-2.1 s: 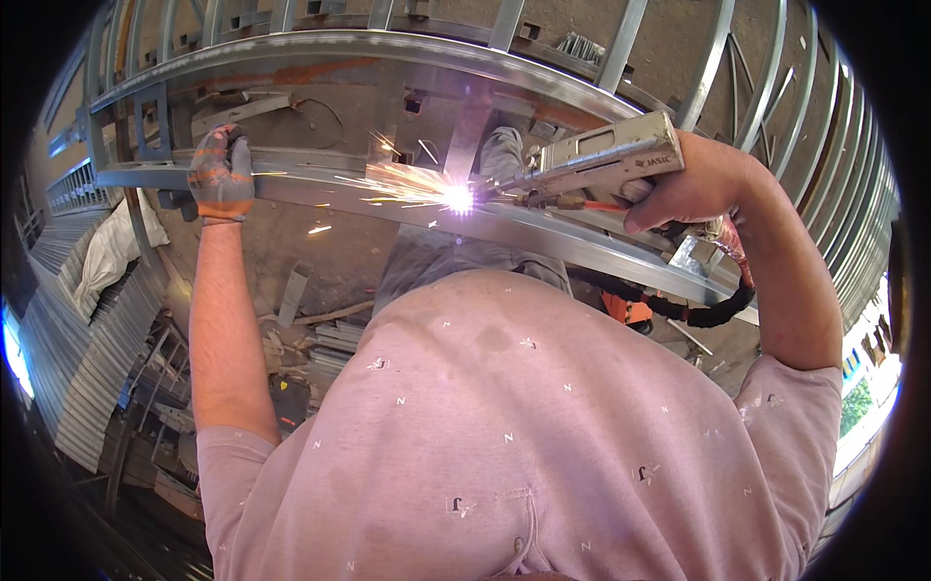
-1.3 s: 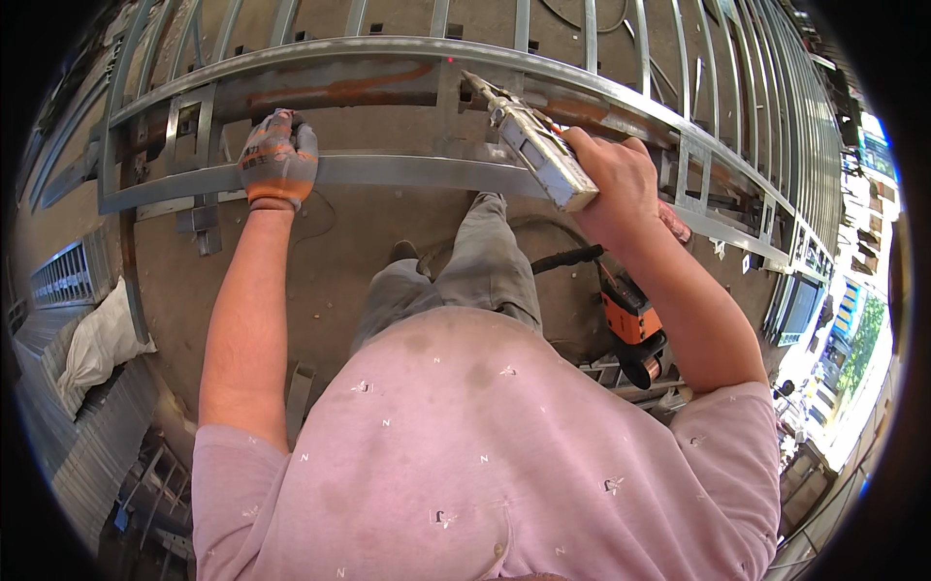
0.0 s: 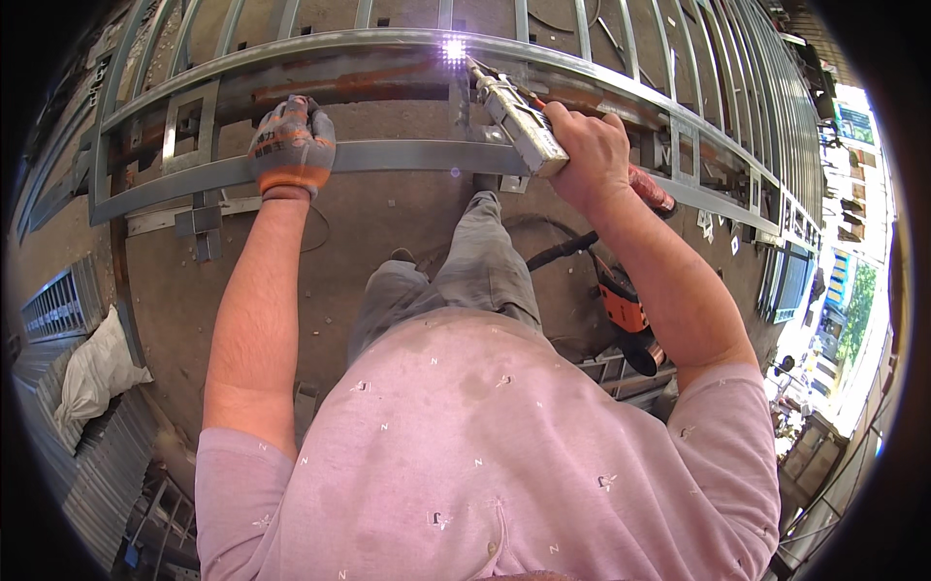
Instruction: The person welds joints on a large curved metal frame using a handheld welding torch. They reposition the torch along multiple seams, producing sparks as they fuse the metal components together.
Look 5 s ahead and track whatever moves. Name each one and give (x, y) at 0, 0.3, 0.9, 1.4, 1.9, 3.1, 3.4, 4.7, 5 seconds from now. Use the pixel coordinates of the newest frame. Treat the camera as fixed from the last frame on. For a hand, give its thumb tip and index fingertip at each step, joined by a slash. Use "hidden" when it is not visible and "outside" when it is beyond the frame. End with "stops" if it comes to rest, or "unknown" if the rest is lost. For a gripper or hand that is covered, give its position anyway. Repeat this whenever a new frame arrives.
beige handheld laser welding torch: (521, 125) (523, 126) (530, 126) (564, 137) (573, 134) (581, 137) (583, 136) hidden (754, 41)
left hand: (316, 115)/(308, 108) (315, 114)/(307, 107) (314, 116)/(308, 108) (312, 115)/(305, 108) (307, 116)/(300, 110) (307, 116)/(297, 108) (306, 117)/(296, 109) (319, 173)/(285, 171) (324, 183)/(285, 199)
right hand: (548, 147)/(549, 122) (553, 148)/(552, 126) (553, 150)/(555, 124) (588, 168)/(585, 131) (597, 160)/(597, 136) (604, 160)/(608, 143) (605, 161)/(609, 145) (850, 149)/(847, 136) (774, 79)/(756, 55)

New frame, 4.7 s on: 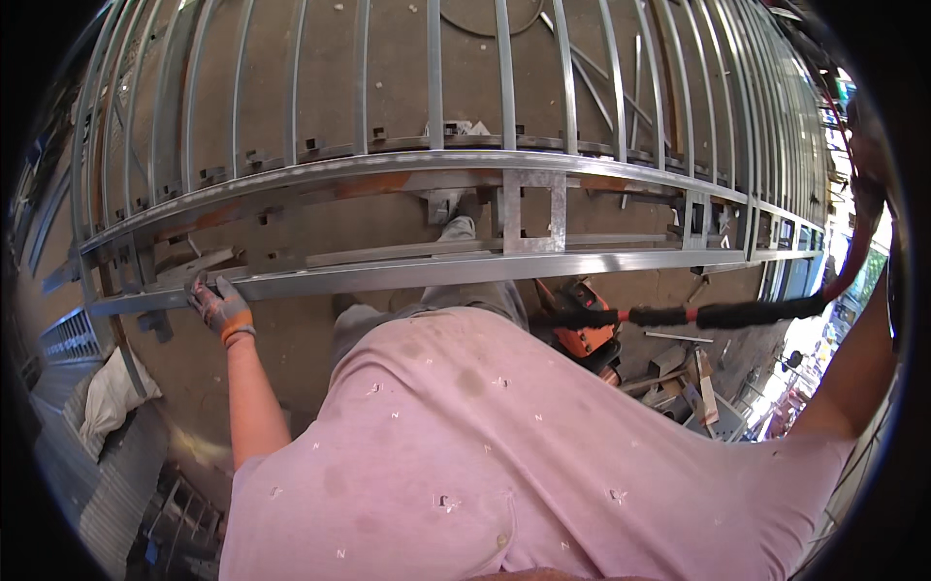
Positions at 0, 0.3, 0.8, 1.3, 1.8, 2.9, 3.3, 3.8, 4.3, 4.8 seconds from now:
beige handheld laser welding torch: (864, 138) (659, 20) (579, 96) (580, 96) (580, 94) (591, 100) (592, 103) (616, 102) (632, 119) (632, 119)
left hand: (218, 277)/(197, 277) (221, 285)/(203, 295) (209, 287)/(200, 304) (209, 292)/(201, 305) (209, 293)/(199, 303) (209, 298)/(193, 305) (208, 298)/(195, 306) (212, 305)/(195, 307) (200, 299)/(194, 308) (199, 299)/(195, 306)
right hand: (831, 171)/(829, 148) (692, 75)/(668, 40) (623, 124)/(593, 110) (624, 127)/(592, 113) (623, 128)/(591, 114) (631, 132)/(604, 119) (631, 134)/(606, 122) (654, 134)/(627, 121) (670, 150)/(649, 137) (669, 149)/(643, 135)

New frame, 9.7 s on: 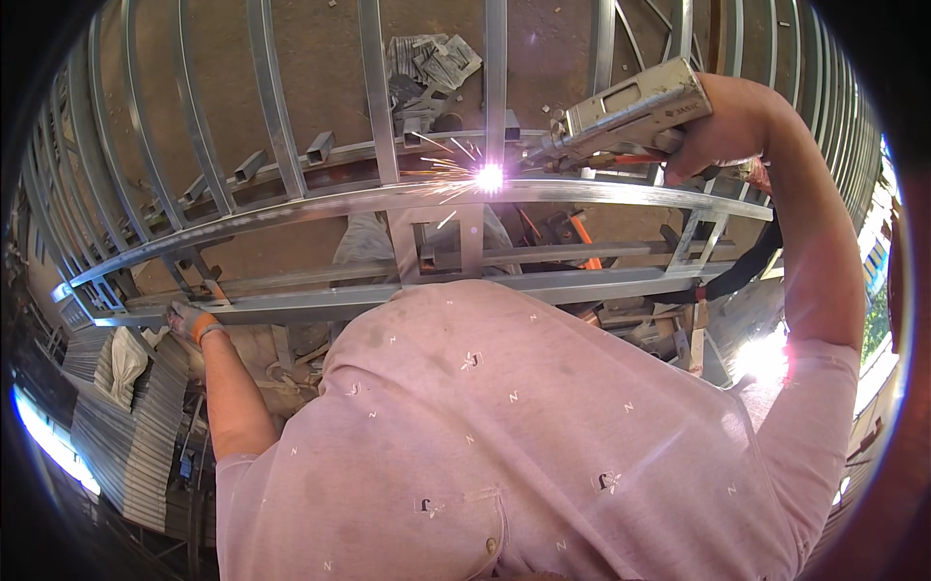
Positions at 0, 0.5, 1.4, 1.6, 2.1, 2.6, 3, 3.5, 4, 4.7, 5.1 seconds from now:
beige handheld laser welding torch: (637, 112) (637, 113) (640, 114) (641, 115) (642, 120) (680, 125) (587, 236) (520, 246) (526, 245) stops
left hand: (170, 299)/(169, 301) (169, 300)/(169, 301) (171, 299)/(170, 304) (170, 300)/(170, 301) (169, 301)/(171, 301) (170, 295)/(169, 296) (176, 287)/(170, 288) stops
right hand: (679, 184)/(642, 134) (677, 187)/(640, 135) (677, 185)/(644, 134) (681, 186)/(644, 137) (675, 192)/(644, 140) (702, 203)/(675, 154) (612, 300)/(581, 245) (549, 307)/(526, 250) (553, 308)/(528, 249) stops

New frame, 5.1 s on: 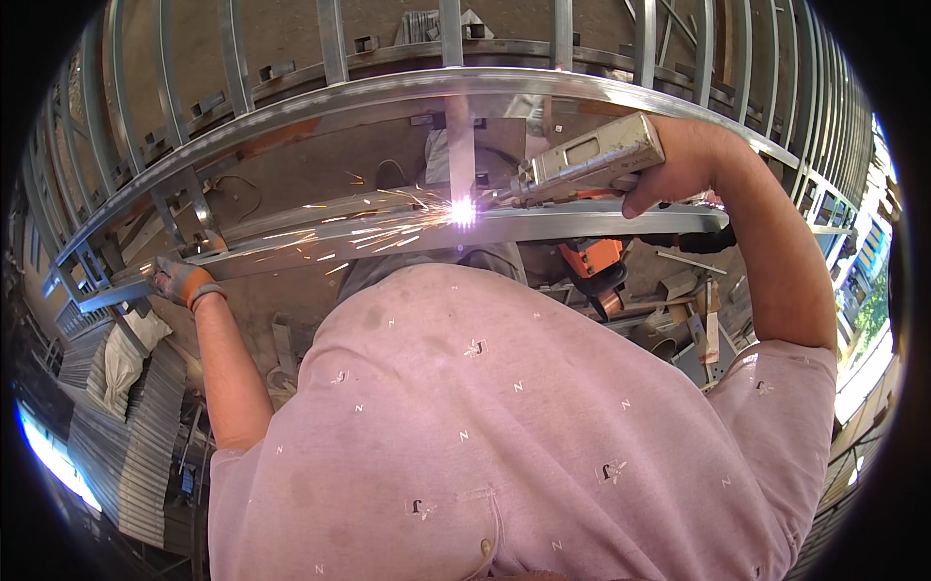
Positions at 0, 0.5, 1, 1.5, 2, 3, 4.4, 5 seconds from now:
beige handheld laser welding torch: (596, 158) (604, 160) (658, 170) (654, 168) (654, 170) (664, 173) (588, 188) (591, 186)
left hand: (165, 259)/(157, 256) (167, 259)/(158, 257) (159, 255)/(160, 259) (152, 260)/(161, 263) (159, 265)/(155, 262) (156, 259)/(158, 262) (156, 221)/(156, 225) (160, 217)/(158, 221)
right hand: (634, 222)/(598, 167) (644, 221)/(610, 169) (691, 223)/(663, 177) (689, 222)/(666, 181) (690, 225)/(667, 181) (698, 227)/(681, 186) (603, 217)/(615, 208) (606, 215)/(617, 207)

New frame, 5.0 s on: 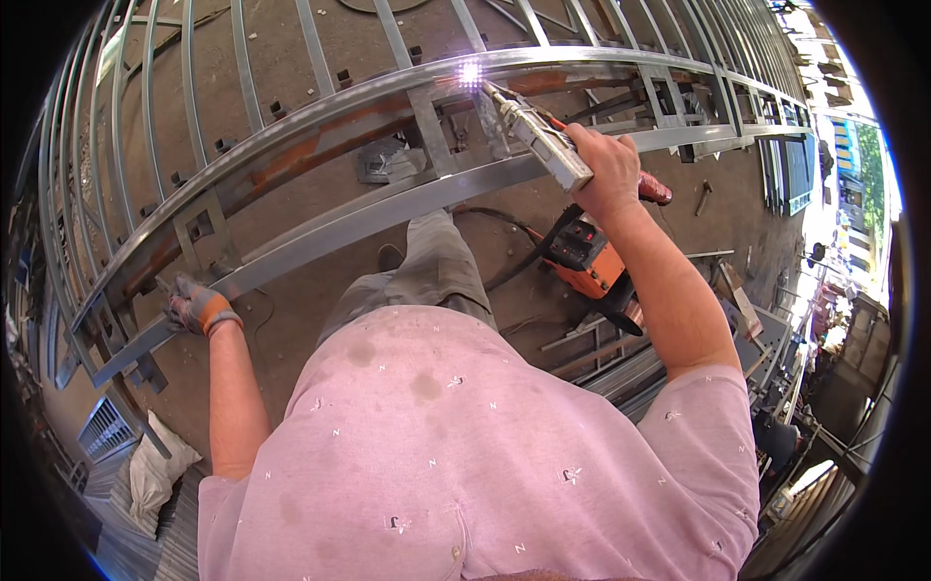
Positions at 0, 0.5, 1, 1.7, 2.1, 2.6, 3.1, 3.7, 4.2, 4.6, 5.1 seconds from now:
beige handheld laser welding torch: (544, 141) (549, 139) (553, 139) (499, 150) (496, 143) (496, 143) (498, 140) (508, 139) (521, 146) (612, 216) (771, 200)
left hand: (178, 273)/(175, 287) (177, 272)/(174, 288) (179, 271)/(174, 291) (182, 271)/(175, 290) (183, 272)/(180, 287) (184, 272)/(180, 287) (183, 270)/(180, 282) (185, 272)/(180, 289) (190, 269)/(186, 279) (198, 266)/(185, 275) (228, 272)/(194, 271)
right hand: (569, 160)/(572, 145) (574, 161)/(573, 143) (579, 161)/(577, 146) (523, 169)/(526, 148) (528, 163)/(526, 145) (529, 164)/(526, 144) (531, 163)/(529, 142) (539, 163)/(535, 141) (546, 167)/(538, 143) (615, 240)/(613, 215) (746, 247)/(749, 218)

